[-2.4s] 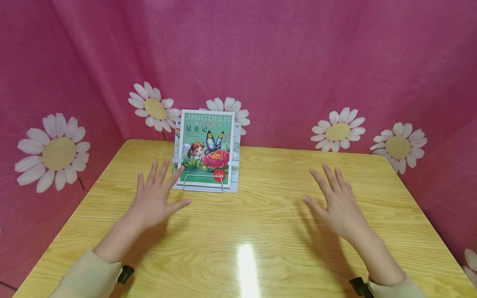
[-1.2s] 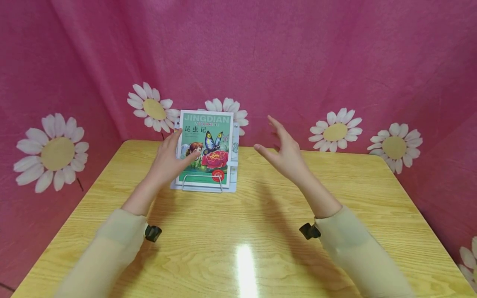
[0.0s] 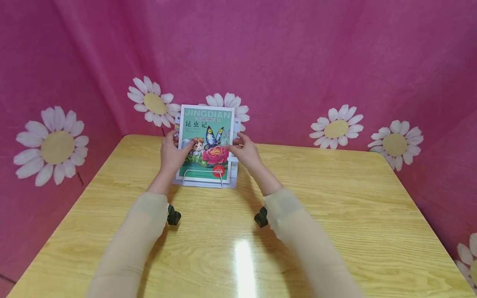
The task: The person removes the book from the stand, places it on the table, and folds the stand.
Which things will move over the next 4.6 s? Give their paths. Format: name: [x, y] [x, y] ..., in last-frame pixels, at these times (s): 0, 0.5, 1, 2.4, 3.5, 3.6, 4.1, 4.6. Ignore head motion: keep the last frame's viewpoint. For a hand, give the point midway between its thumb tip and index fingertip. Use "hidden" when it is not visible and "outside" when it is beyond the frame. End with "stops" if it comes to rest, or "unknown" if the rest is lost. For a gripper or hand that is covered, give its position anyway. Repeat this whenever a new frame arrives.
green illustrated book: [206, 144] [206, 144] [206, 144] [206, 139] [207, 118] [207, 115] [208, 104] [214, 97]
left hand: [190, 136] [189, 138] [190, 138] [186, 136] [186, 117] [185, 115] [184, 104] [188, 97]
right hand: [235, 139] [233, 140] [233, 142] [237, 138] [238, 119] [238, 117] [240, 109] [246, 105]

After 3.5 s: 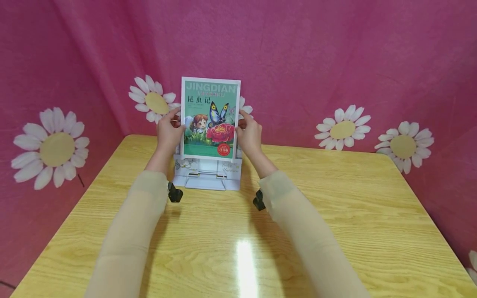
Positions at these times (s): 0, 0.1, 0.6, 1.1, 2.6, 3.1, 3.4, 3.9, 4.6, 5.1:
green illustrated book: [210, 118] [210, 116] [211, 105] [217, 97] [274, 114] [286, 139] [290, 153] [301, 167] [308, 179] [314, 183]
left hand: [188, 117] [188, 115] [187, 104] [190, 97] [239, 117] [253, 138] [259, 149] [270, 161] [279, 171] [286, 174]
right hand: [242, 119] [241, 118] [244, 110] [251, 105] [306, 115] [319, 134] [323, 144] [331, 159] [334, 169] [339, 172]

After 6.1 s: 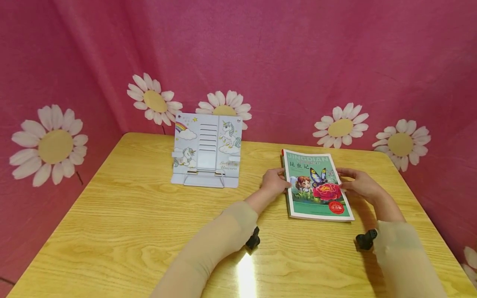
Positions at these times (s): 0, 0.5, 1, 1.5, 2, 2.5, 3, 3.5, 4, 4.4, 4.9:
left hand: [288, 175] [289, 176] [289, 175] [293, 175] [288, 172] [270, 162] [240, 152] [211, 145] [193, 143] [183, 143] [180, 143]
right hand: [335, 176] [335, 178] [335, 175] [333, 161] [327, 152] [312, 152] [295, 151] [275, 146] [259, 146] [252, 148] [244, 150]

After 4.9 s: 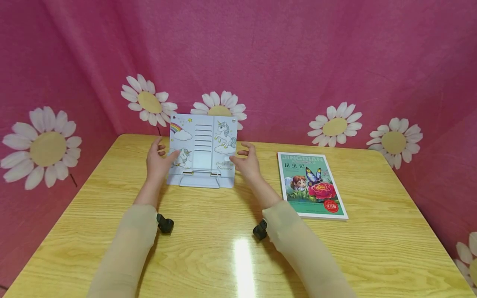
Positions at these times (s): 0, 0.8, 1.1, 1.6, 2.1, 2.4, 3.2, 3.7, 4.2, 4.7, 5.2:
unicorn-print book stand: [202, 151] [202, 151] [203, 150] [202, 151] [203, 152] [204, 153] [210, 156] [213, 158] [217, 160] [218, 161] [221, 162]
left hand: [175, 143] [179, 142] [179, 142] [179, 142] [179, 144] [180, 147] [185, 151] [187, 154] [190, 158] [190, 162] [193, 165]
right hand: [239, 150] [237, 147] [237, 147] [237, 147] [239, 147] [239, 148] [244, 148] [247, 149] [250, 149] stops

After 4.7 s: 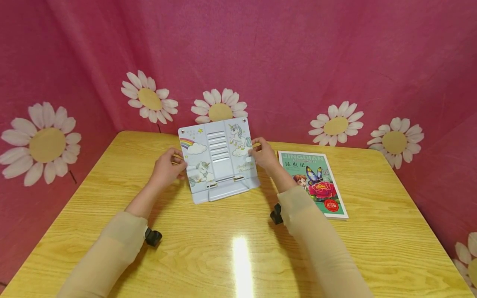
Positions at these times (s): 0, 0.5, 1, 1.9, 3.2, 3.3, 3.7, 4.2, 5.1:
unicorn-print book stand: [219, 160] [221, 160] [225, 163] [228, 165] [229, 166] stops
left hand: [191, 160] [194, 164] [198, 169] [206, 177] [199, 152] [199, 150] [201, 151] [201, 152] [203, 156]
right hand: [252, 148] [254, 147] [256, 146] [259, 146] [250, 155] stops

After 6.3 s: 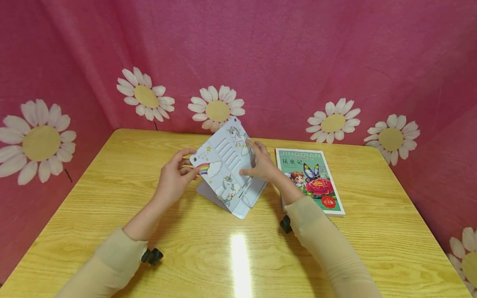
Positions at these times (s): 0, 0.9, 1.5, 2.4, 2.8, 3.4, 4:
left hand: [204, 160] [206, 165] [209, 171] [214, 177] [215, 179] [216, 174] [216, 174]
right hand: [245, 155] [245, 155] [244, 156] [243, 157] [243, 157] [244, 164] [240, 173]

